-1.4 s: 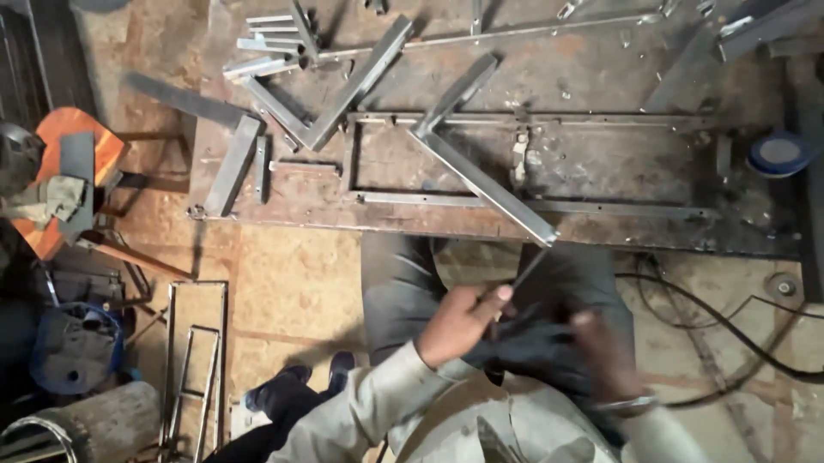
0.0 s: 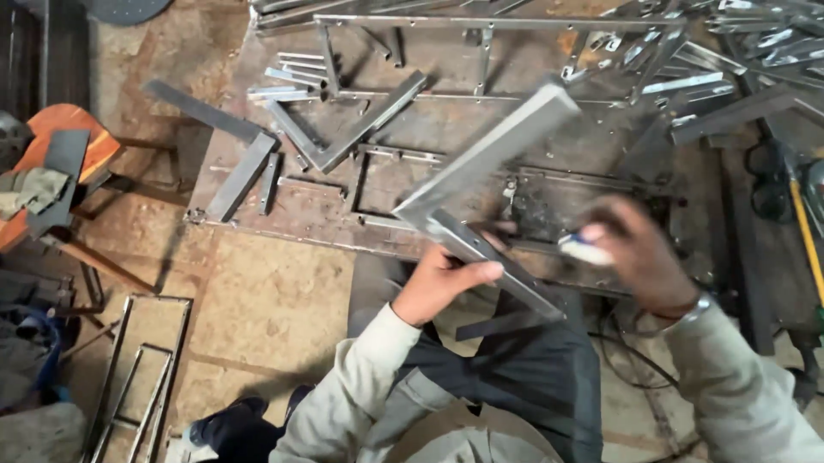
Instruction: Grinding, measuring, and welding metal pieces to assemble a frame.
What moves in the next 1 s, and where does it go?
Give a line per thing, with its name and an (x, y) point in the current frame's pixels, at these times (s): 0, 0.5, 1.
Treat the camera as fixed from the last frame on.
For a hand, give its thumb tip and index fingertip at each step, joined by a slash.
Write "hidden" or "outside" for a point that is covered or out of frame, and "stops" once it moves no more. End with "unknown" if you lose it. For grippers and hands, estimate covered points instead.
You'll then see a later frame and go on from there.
L-shaped welded steel tube piece: (463, 167) (445, 153) (398, 156)
dark metal try square: (521, 286) (482, 298) (492, 255)
blue and white tape measure: (586, 246) (553, 248) (657, 288)
left hand: (493, 269)/(496, 252) (459, 269)/(465, 257) (441, 247)/(455, 239)
right hand: (598, 230)/(585, 217) (548, 266)/(546, 220) (631, 284)/(641, 279)

